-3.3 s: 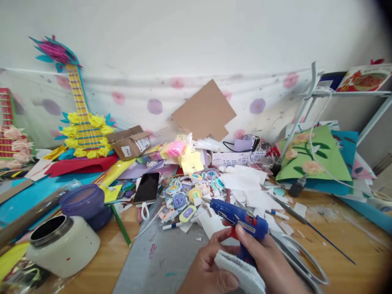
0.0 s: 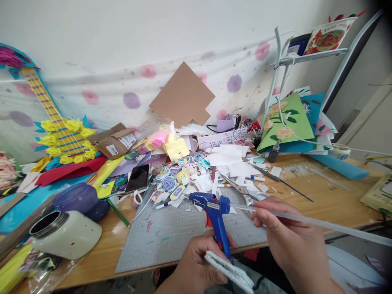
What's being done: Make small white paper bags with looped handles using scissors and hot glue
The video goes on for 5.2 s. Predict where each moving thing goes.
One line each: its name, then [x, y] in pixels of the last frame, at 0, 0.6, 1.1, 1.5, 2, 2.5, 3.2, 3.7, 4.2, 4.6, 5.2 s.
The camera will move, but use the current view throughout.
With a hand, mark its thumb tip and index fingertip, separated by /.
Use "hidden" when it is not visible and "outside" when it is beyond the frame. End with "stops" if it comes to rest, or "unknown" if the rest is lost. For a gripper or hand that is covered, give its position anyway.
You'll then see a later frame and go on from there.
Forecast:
blue hot glue gun: [214, 211] [219, 212] [253, 221] [253, 233] [253, 248] [251, 262] [242, 253] [241, 258] [289, 197] [320, 171] [312, 177]
long translucent glue stick: [309, 220] [270, 238] [289, 232] [286, 240] [283, 250] [277, 254] [269, 260] [315, 246] [355, 233] outside [366, 186]
small white paper bag: [229, 271] [231, 271] [201, 236] [193, 235] [193, 236] [193, 232] [193, 234] [192, 233] [183, 223] [182, 222] [179, 221]
left hand: [226, 287]/[228, 274] [229, 286]/[230, 273] [203, 243]/[202, 237] [193, 238]/[194, 230] [193, 239]/[194, 230] [196, 235]/[196, 230] [193, 234]/[195, 227] [193, 235]/[194, 230] [186, 225]/[184, 226] unknown
right hand: [257, 210]/[255, 208] [225, 222]/[219, 222] [245, 237]/[243, 226] unknown

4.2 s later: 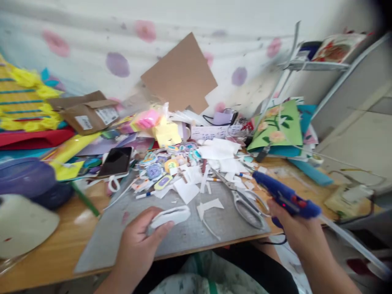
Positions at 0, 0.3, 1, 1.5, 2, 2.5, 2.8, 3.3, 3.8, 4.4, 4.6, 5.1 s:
blue hot glue gun: [285, 198] [304, 176] [296, 181] [295, 186] stops
long translucent glue stick: [352, 241] [386, 201] [341, 194] [318, 192] stops
small white paper bag: [170, 217] [168, 216] [165, 214] [162, 213] [168, 220] [179, 225] [179, 224] [178, 224] [178, 227] [180, 231] [181, 232] [186, 234]
narrow white paper handle strip: [209, 229] [209, 229] [209, 229] [209, 227] [208, 205] [188, 226] [186, 225] [183, 226] [181, 231] [189, 239] [193, 241] [203, 241]
right hand: [268, 202]/[272, 205] [292, 177]/[292, 179] [297, 183]/[304, 192] [222, 210]/[214, 209] [208, 218]/[207, 212] [203, 234]/[194, 226] [198, 239]/[186, 227] [198, 243]/[180, 229] [197, 246]/[178, 234] [204, 244]/[192, 234] [208, 244]/[198, 235] [212, 240]/[206, 244]

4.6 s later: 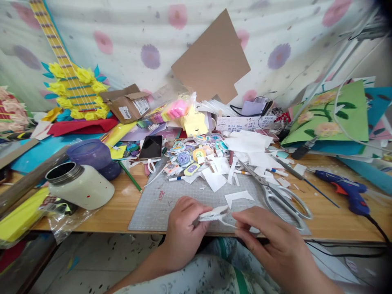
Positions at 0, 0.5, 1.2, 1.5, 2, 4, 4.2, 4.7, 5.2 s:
small white paper bag: [213, 214] [217, 217] [221, 219] [219, 220] [221, 220] [213, 205] stops
narrow white paper handle strip: [228, 224] [233, 225] [220, 208] [218, 208] [223, 208] [210, 195] [212, 197] [213, 207] [213, 203]
thin blue paintbrush: [320, 192] [320, 192] [320, 192] [320, 192] [320, 192] [320, 212] [277, 204] [258, 203] [264, 204]
left hand: [212, 215]/[213, 212] [218, 219]/[216, 219] [224, 224]/[216, 226] [224, 225]/[216, 226] [222, 225]/[216, 226] [214, 208]/[208, 211] [214, 211]/[209, 211] [213, 211]/[208, 211] [213, 207]/[207, 209]
right hand: [242, 229]/[234, 219] [248, 226]/[243, 228] [241, 205]/[245, 217] [237, 207]/[240, 217] [234, 219]/[237, 219] [285, 212]/[285, 211] [258, 205]/[256, 204] [244, 205]/[244, 203] [252, 204]/[252, 203]

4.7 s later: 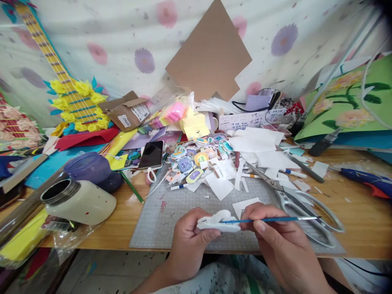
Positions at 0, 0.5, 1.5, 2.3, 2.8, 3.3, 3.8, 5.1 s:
small white paper bag: [218, 223] [218, 221] [232, 241] [228, 238] [234, 238] [240, 251] [238, 246] [230, 207]
narrow white paper handle strip: [222, 213] [221, 211] hidden hidden [238, 216] [241, 218] [235, 214] hidden
thin blue paintbrush: [273, 219] [281, 221] [315, 281] [322, 256] [267, 221] [281, 226] [285, 229] hidden
left hand: [218, 227]/[214, 225] [218, 223]/[212, 224] [231, 241]/[231, 234] [230, 241]/[231, 241] [238, 245]/[232, 238] [233, 238]/[230, 246] [234, 235]/[228, 243] [224, 207]/[221, 213]
right hand: [255, 223]/[255, 220] [265, 221]/[265, 219] [265, 263]/[257, 265] [285, 251]/[276, 249] [241, 236]/[244, 239] [247, 243]/[256, 247] [246, 239]/[252, 245] unknown

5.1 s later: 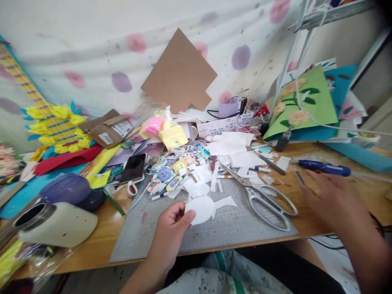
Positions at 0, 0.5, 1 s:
small white paper bag: [200, 209] [204, 229] [202, 227]
left hand: [194, 210]/[193, 216] [200, 230]/[197, 231] [197, 231]/[192, 234]

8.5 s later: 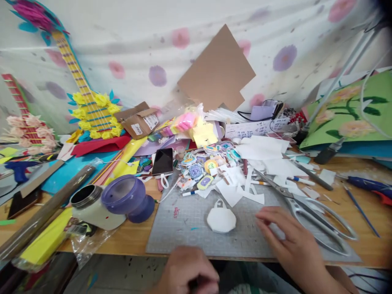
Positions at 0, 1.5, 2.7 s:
small white paper bag: [221, 219] [221, 219] [247, 226]
narrow white paper handle strip: [220, 201] [220, 201] [244, 204]
right hand: [259, 226]/[254, 223] [277, 233]/[266, 222] [258, 239]/[251, 216]

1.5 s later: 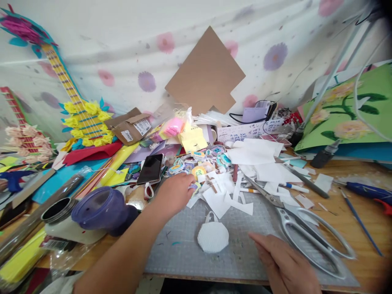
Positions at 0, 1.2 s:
small white paper bag: [213, 236] [233, 239]
narrow white paper handle strip: [211, 214] [231, 214]
left hand: [193, 187]/[195, 187] [213, 198]/[215, 204]
right hand: [261, 249]/[249, 237] [240, 256]/[233, 230]

